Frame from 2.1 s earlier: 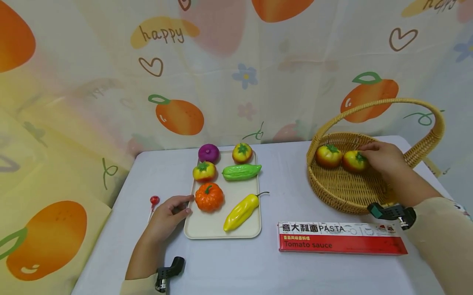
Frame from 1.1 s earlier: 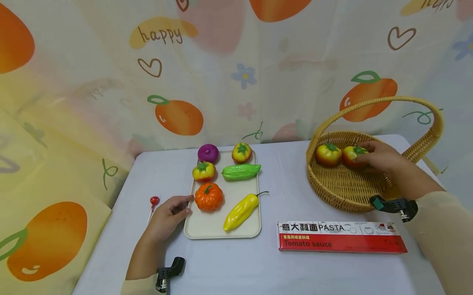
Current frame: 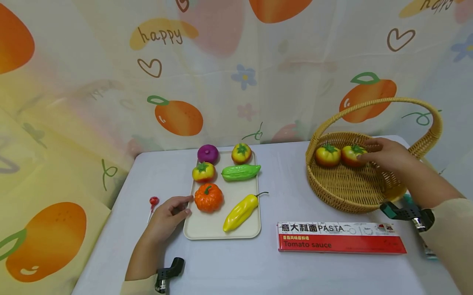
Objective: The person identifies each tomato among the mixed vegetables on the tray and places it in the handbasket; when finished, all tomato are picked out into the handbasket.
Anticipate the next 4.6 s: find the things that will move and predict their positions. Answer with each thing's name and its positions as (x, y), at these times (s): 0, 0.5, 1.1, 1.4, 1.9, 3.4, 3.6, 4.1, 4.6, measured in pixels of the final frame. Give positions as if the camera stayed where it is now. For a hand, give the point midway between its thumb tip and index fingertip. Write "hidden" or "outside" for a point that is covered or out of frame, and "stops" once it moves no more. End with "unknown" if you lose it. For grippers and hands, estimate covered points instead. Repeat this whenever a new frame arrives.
right hand: (356, 150) (357, 146) (336, 158) (324, 169) (301, 176) (248, 173) (242, 171) (224, 166) (212, 164)

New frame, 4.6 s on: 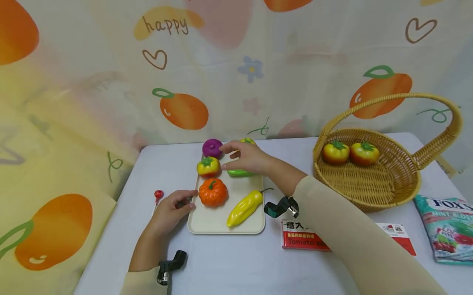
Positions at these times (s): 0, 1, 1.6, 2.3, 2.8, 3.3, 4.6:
yellow-red toy tomato: (208, 167) (208, 167) (208, 167) (207, 167) (206, 164) (205, 163) (232, 170)
right hand: (217, 159) (207, 156) (205, 159) (204, 164) (203, 162) (204, 160) (230, 168)

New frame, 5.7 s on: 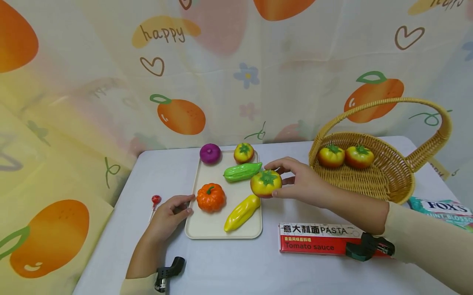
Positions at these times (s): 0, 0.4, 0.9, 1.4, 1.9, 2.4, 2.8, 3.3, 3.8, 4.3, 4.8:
yellow-red toy tomato: (266, 184) (281, 187) (300, 182) (323, 174) (337, 170) (336, 170) (334, 176) stops
right hand: (263, 180) (279, 184) (298, 178) (320, 172) (333, 167) (332, 168) (328, 173) (326, 180) stops

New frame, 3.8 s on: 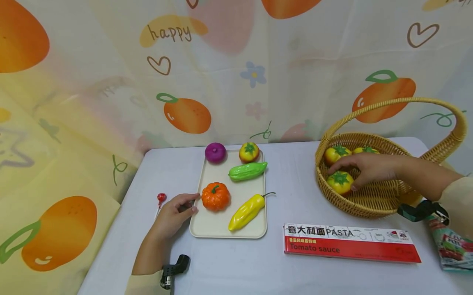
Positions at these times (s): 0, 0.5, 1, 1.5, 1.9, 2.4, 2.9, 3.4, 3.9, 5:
right hand: (333, 183) (333, 182) (332, 180) (335, 177) (343, 173) (342, 174) (332, 181) (316, 185) (298, 182) (272, 165)

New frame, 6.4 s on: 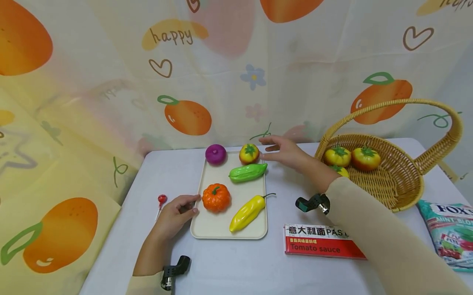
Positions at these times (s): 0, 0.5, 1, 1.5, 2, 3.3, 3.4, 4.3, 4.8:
yellow-red toy tomato: (249, 154) (249, 154) (249, 154) (249, 154) (248, 154) (250, 152) (250, 152) (255, 158) (257, 167)
right hand: (255, 148) (249, 145) (246, 148) (243, 149) (242, 150) (245, 147) (245, 147) (250, 154) (251, 163)

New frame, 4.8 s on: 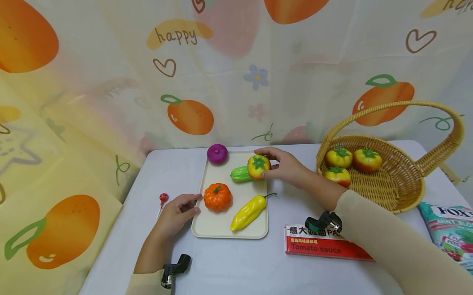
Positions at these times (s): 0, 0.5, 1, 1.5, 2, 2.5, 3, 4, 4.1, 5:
yellow-red toy tomato: (259, 166) (264, 174) (273, 180) (283, 187) (306, 187) (341, 182) (364, 177) (371, 180) (371, 180) (368, 189)
right hand: (253, 163) (259, 170) (267, 177) (277, 183) (300, 183) (337, 178) (358, 172) (362, 175) (362, 176) (359, 185)

